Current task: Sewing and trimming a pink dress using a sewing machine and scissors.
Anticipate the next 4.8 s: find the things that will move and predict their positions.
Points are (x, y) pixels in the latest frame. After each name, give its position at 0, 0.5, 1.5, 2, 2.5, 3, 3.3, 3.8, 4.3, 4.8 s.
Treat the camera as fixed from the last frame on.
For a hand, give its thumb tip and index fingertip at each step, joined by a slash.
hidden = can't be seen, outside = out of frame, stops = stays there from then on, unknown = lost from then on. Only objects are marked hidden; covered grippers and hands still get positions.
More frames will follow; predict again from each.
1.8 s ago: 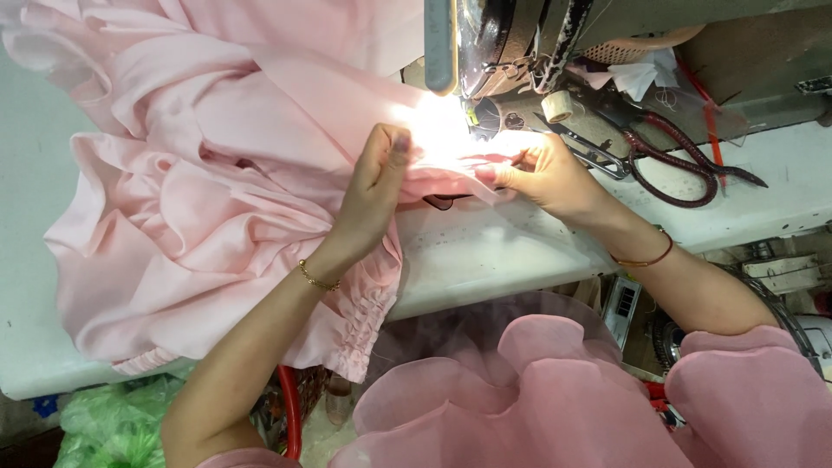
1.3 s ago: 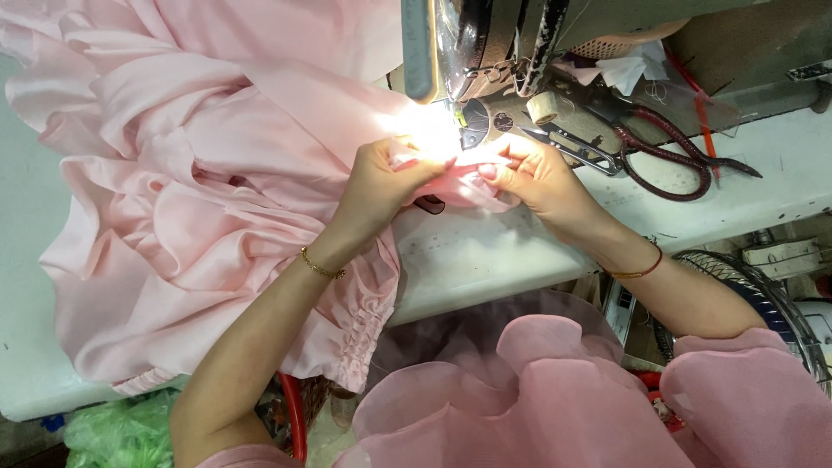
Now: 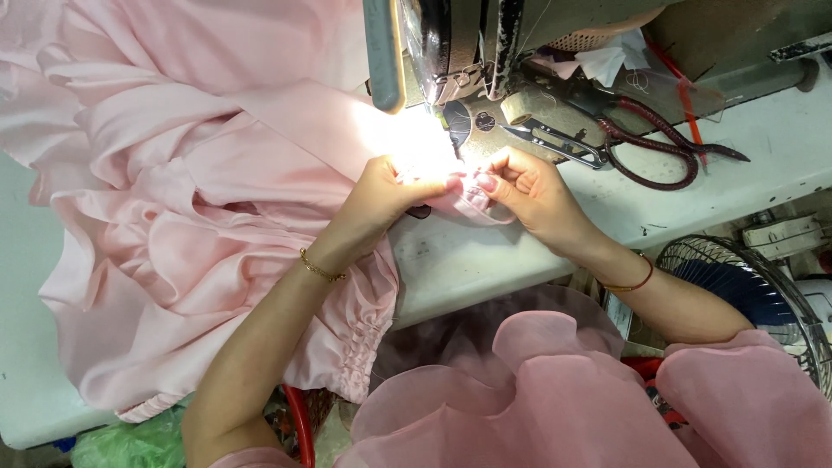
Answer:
large scissors with dark red handles: (616, 121) (614, 117) (663, 204) (625, 228) (624, 230) (630, 230) stops
left hand: (448, 183)/(454, 180) (449, 184)/(460, 181) (451, 179)/(463, 177) (453, 184)/(461, 182) (457, 183)/(465, 179) (457, 184)/(463, 179) (458, 183)/(464, 182) (459, 193)/(454, 201) (461, 194)/(466, 192) (459, 195)/(456, 199)
right hand: (485, 181)/(476, 182) (620, 154)/(623, 106) (682, 257)/(677, 207) (626, 288)/(607, 206) (643, 284)/(610, 208) (644, 278)/(618, 215) (649, 276)/(626, 216) (645, 288)/(618, 202) (640, 291)/(614, 203) (652, 264)/(616, 203)

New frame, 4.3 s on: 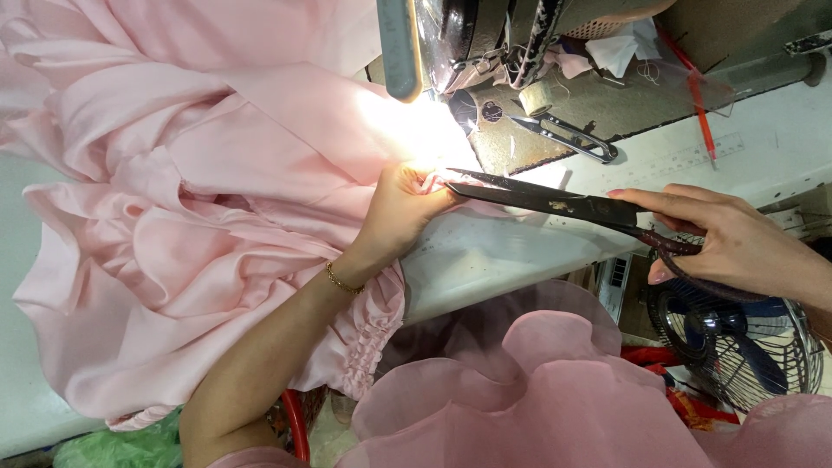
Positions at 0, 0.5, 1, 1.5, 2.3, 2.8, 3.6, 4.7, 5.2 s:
pink satin dress: (221, 198) (221, 198) (224, 195) (211, 202) (197, 205) (203, 200) (203, 202) stops
large scissors with dark red handles: (630, 221) (633, 222) (654, 155) (627, 129) (609, 125) (609, 125) (609, 125) (625, 129) (669, 168)
left hand: (466, 191)/(470, 189) (463, 191)/(460, 196) (460, 190)/(460, 172) (403, 204)/(411, 172) (397, 210)/(385, 203) (399, 190)/(399, 185) (373, 157)/(380, 166) (416, 197)/(422, 189) (419, 192)/(416, 196)
right hand: (641, 289)/(616, 200) (653, 262)/(618, 200) (664, 203)/(669, 144) (633, 165)/(642, 104) (420, 185)/(411, 178) (439, 192)/(434, 184) (432, 185)/(422, 176) (653, 173)/(663, 121) (693, 211)/(734, 165)

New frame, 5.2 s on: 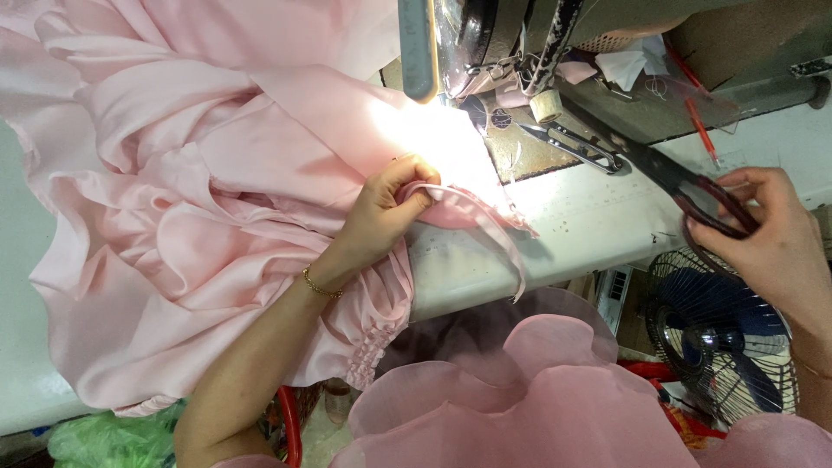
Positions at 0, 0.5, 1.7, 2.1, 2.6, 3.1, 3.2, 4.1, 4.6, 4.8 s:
pink satin dress: (227, 195) (230, 195) (227, 199) (227, 199) (228, 199) (227, 196) (226, 197) (231, 195) (251, 199) (247, 202)
large scissors with dark red handles: (673, 182) (621, 272) (588, 278) (585, 279) (586, 280) (586, 281) (586, 280) (636, 237) (631, 123) (612, 102)
left hand: (435, 192)/(432, 196) (432, 203)/(447, 191) (433, 188)/(438, 182) (432, 189)/(438, 183) (433, 191)/(441, 184) (433, 193)/(442, 184) (432, 193)/(441, 184) (425, 202)/(427, 175) (446, 320)/(441, 278) (451, 265)/(461, 244)
right hand: (694, 224)/(734, 182) (652, 318)/(611, 250) (612, 346)/(579, 260) (600, 319)/(575, 260) (602, 321)/(579, 261) (604, 339)/(576, 264) (608, 332)/(576, 263) (645, 293)/(631, 234) (634, 161)/(654, 111) (608, 139)/(628, 83)

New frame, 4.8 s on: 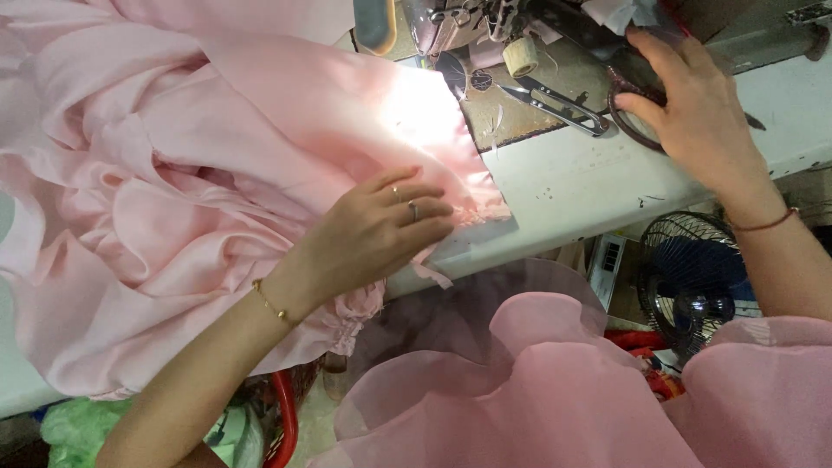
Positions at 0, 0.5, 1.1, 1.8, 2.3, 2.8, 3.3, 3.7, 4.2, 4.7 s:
pink satin dress: (214, 179) (191, 192) (180, 199) (213, 187) (217, 181) (212, 181) (210, 189) stops
large scissors with dark red handles: (621, 62) (586, 40) (599, 76) stops
left hand: (441, 245)/(452, 222) (421, 199)/(405, 125) (407, 181)/(418, 135) (411, 180)/(409, 120) (421, 186)/(421, 129) (432, 189)/(435, 130) (438, 186)/(427, 124) stops
right hand: (615, 105)/(641, 39) (567, 113)/(572, 58) (466, 191)/(445, 142) (473, 242)/(468, 214) (460, 190)/(442, 137) (452, 98)/(457, 79) (455, 98)/(451, 88) (461, 91)/(459, 87) (467, 91)/(462, 92) (464, 97)/(463, 95)

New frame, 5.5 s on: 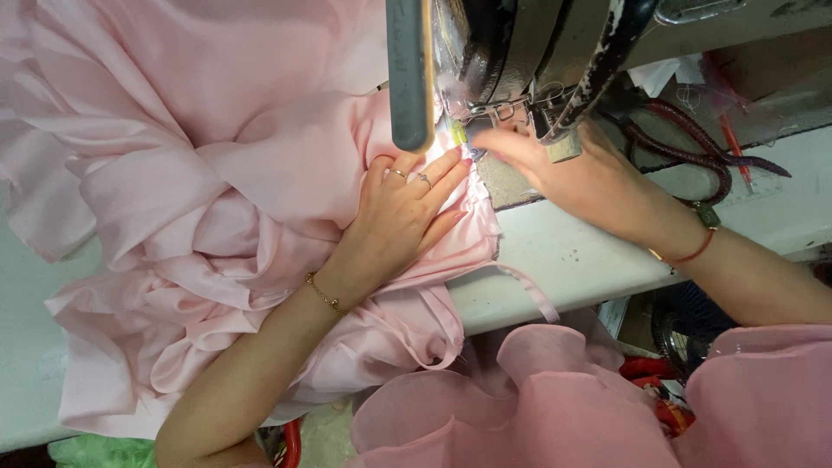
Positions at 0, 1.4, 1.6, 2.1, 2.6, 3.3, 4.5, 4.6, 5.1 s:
right hand: (513, 156)/(482, 137) (491, 177)/(480, 142) (490, 181)/(480, 155) (489, 178)/(476, 151) (492, 179)/(476, 150) (489, 188)/(476, 150) (492, 195)/(474, 159) (493, 194)/(477, 157) (494, 193)/(483, 158)

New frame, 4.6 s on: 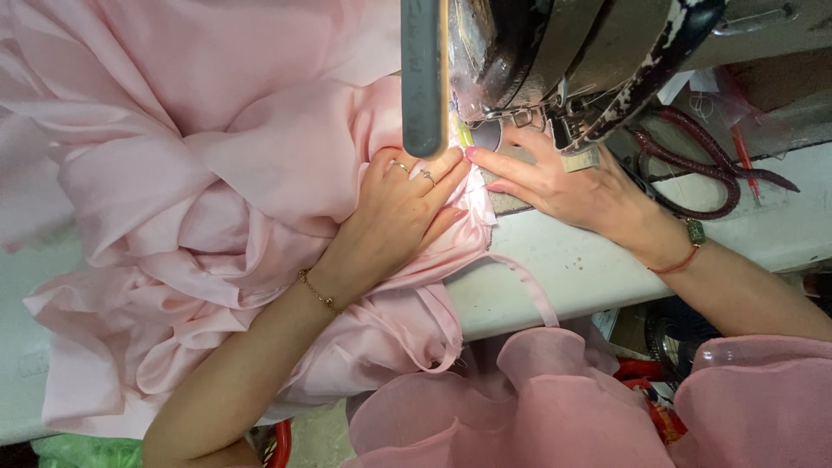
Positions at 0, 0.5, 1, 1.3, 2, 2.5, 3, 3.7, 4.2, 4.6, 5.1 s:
right hand: (494, 192)/(478, 154) (495, 191)/(484, 155) (493, 194)/(483, 151) (491, 191)/(479, 143) (495, 189)/(481, 156) (494, 194)/(479, 160) (493, 194)/(484, 158) (495, 194)/(482, 159) (493, 192)/(478, 155) (498, 193)/(484, 151) (527, 160)/(531, 125)

